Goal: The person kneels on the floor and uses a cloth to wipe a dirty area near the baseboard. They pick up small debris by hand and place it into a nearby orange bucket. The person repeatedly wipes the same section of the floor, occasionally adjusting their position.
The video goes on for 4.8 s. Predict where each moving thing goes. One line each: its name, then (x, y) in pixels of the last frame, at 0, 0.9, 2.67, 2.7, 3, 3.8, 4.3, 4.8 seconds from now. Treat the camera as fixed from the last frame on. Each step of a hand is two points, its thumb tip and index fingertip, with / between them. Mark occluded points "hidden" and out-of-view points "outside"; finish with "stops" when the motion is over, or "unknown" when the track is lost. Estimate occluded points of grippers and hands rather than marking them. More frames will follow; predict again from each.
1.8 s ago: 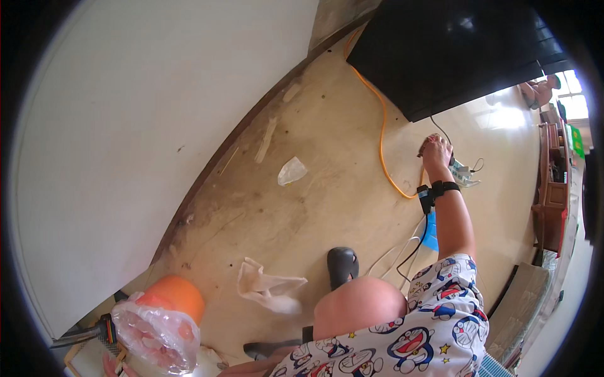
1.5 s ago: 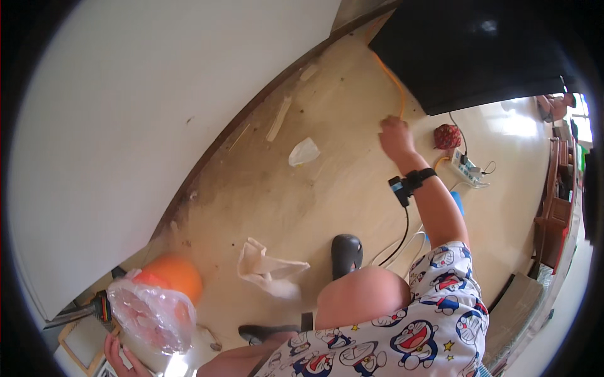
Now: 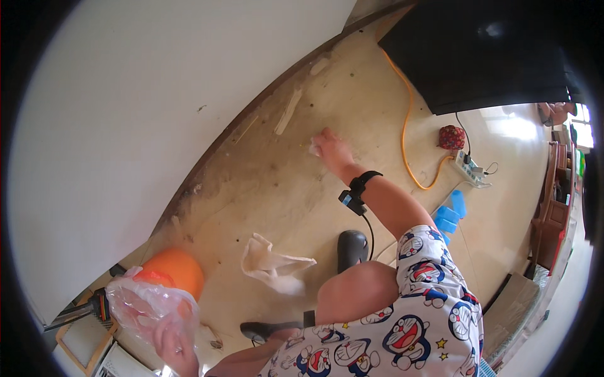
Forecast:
translucent plastic scrap: (314, 148) (350, 76) (309, 116) (307, 122) (302, 148) (282, 156) (284, 188) (285, 192)
left hand: (182, 333)/(177, 326) (217, 335)/(202, 318) (214, 329)/(210, 319) (214, 330)/(210, 319) (214, 334)/(209, 322) (214, 335)/(210, 326) (213, 335)/(209, 326) (210, 334)/(206, 323)
right hand: (318, 149)/(314, 142) (353, 74)/(353, 69) (309, 122)/(306, 115) (309, 126)/(305, 120) (306, 156)/(300, 149) (284, 161)/(278, 156) (287, 190)/(280, 187) (286, 195)/(282, 191)

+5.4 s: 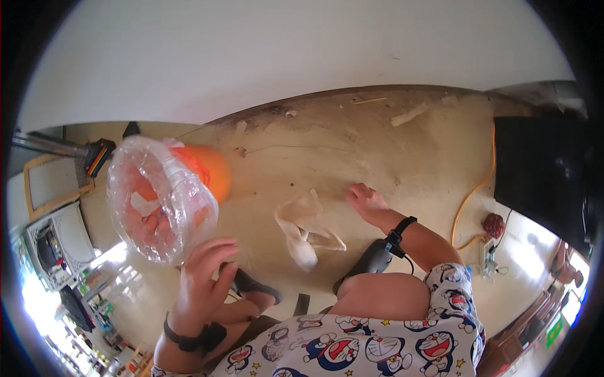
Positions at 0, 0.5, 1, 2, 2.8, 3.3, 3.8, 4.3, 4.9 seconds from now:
translucent plastic scrap: (352, 196) (355, 156) hidden hidden hidden hidden hidden hidden hidden
left hand: (232, 264)/(233, 250) (248, 275)/(249, 261) (260, 267)/(255, 256) (242, 283)/(239, 260) (238, 280)/(237, 258) (244, 227)/(237, 207) (253, 227)/(250, 222) (254, 228)/(252, 222) (255, 230)/(249, 217)
right hand: (353, 203)/(352, 199) (350, 152)/(346, 149) (180, 237)/(169, 241) (300, 153)/(300, 148) (299, 132)/(299, 127) (318, 182)/(304, 175) (355, 169)/(345, 161) (318, 196)/(306, 192) (311, 235)/(305, 226)

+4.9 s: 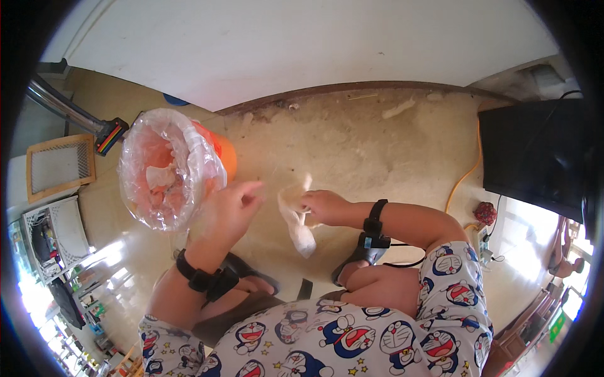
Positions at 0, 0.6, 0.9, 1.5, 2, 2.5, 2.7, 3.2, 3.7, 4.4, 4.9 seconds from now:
off-white cleaning cloth: (298, 213) (289, 209) (289, 198) (307, 174) (326, 204) stops
small crumpled silvery wrapper: (293, 106) (293, 106) (293, 106) (293, 106) (293, 106) (294, 107) (294, 107) (295, 108) (282, 110) (238, 183) (231, 193)
small dark clip-like piece: (280, 104) (280, 104) (280, 104) (280, 104) (280, 104) hidden hidden hidden hidden hidden (262, 194)
left hand: (260, 199)/(255, 188) (268, 213)/(264, 209) (241, 217)/(238, 213) (86, 286)/(85, 280) (154, 289)/(156, 292) (158, 283)/(159, 282) (145, 275)/(145, 272) (86, 226)/(85, 216) (183, 234)/(187, 215) (239, 191)/(247, 169) (228, 195)/(238, 181)
right hand: (310, 217)/(305, 209) (295, 208)/(284, 198) (306, 186)/(296, 178) (324, 163)/(314, 156) (319, 140)/(305, 134) (287, 122)/(276, 108) (283, 122)/(279, 113) (311, 118)/(305, 109) (286, 118)/(285, 111) (258, 189)/(239, 169) (260, 189)/(239, 171)

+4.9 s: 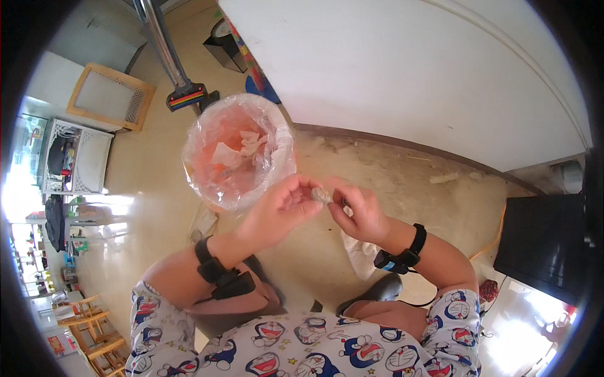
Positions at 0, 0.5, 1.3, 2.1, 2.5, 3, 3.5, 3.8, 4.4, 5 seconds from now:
off-white cleaning cloth: (361, 254) (361, 254) (361, 254) (363, 231) (430, 219) (472, 302) (432, 307) (432, 305) (444, 249) (470, 258)
small crumpled silvery wrapper: (321, 195) (261, 150) hidden hidden hidden hidden hidden hidden hidden hidden
small dark clip-like piece: (345, 206) (342, 200) hidden (259, 176) (255, 174) (250, 166) (253, 169) (265, 172) (267, 170) (253, 162)
left hand: (312, 197)/(321, 189) (243, 148)/(269, 159) (300, 198)/(312, 191) (259, 179)/(264, 176) (256, 178)/(261, 172) (252, 168)/(257, 163) (255, 171)/(262, 166) (267, 173)/(271, 168) (268, 172)/(273, 166) (257, 165)/(261, 160)
right hand: (331, 204)/(326, 181) (336, 201)/(332, 189) (307, 217)/(302, 190) (359, 246)/(355, 240) (442, 217)/(432, 212) (493, 297)/(490, 292) (418, 303)/(440, 297) (427, 299)/(437, 299) (434, 263)/(440, 250) (455, 264)/(470, 251)

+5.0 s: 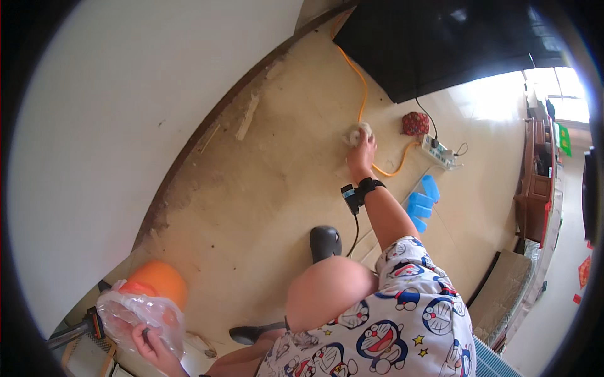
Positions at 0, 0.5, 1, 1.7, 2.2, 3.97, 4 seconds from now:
off-white cleaning cloth: (359, 135) (388, 105) (366, 109) (296, 60) (242, 128) (310, 160) (304, 164)
left hand: (147, 331)/(145, 325) (161, 334)/(164, 331) (163, 334)/(163, 328) (189, 357)/(180, 346) (183, 332)/(190, 330) (194, 328)/(190, 325) (194, 328)/(191, 325)
right hand: (354, 150)/(353, 124) (391, 111)/(396, 98) (374, 112)/(376, 95) (294, 62)/(300, 50) (229, 144)/(216, 133) (298, 167)/(298, 154) (293, 171)/(292, 159)

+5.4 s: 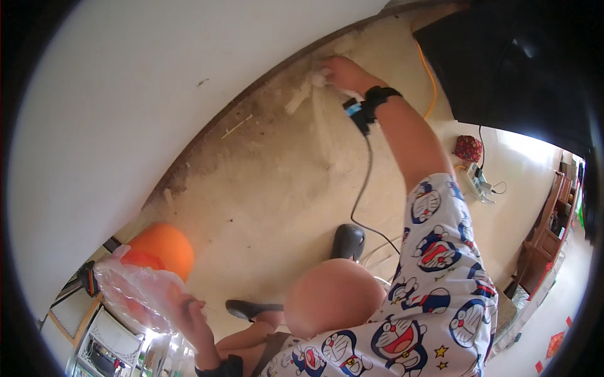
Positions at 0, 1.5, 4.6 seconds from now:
off-white cleaning cloth: (323, 94) (366, 124) (303, 130)
right hand: (330, 83)/(322, 73) (354, 118)/(352, 104) (285, 119)/(280, 112)

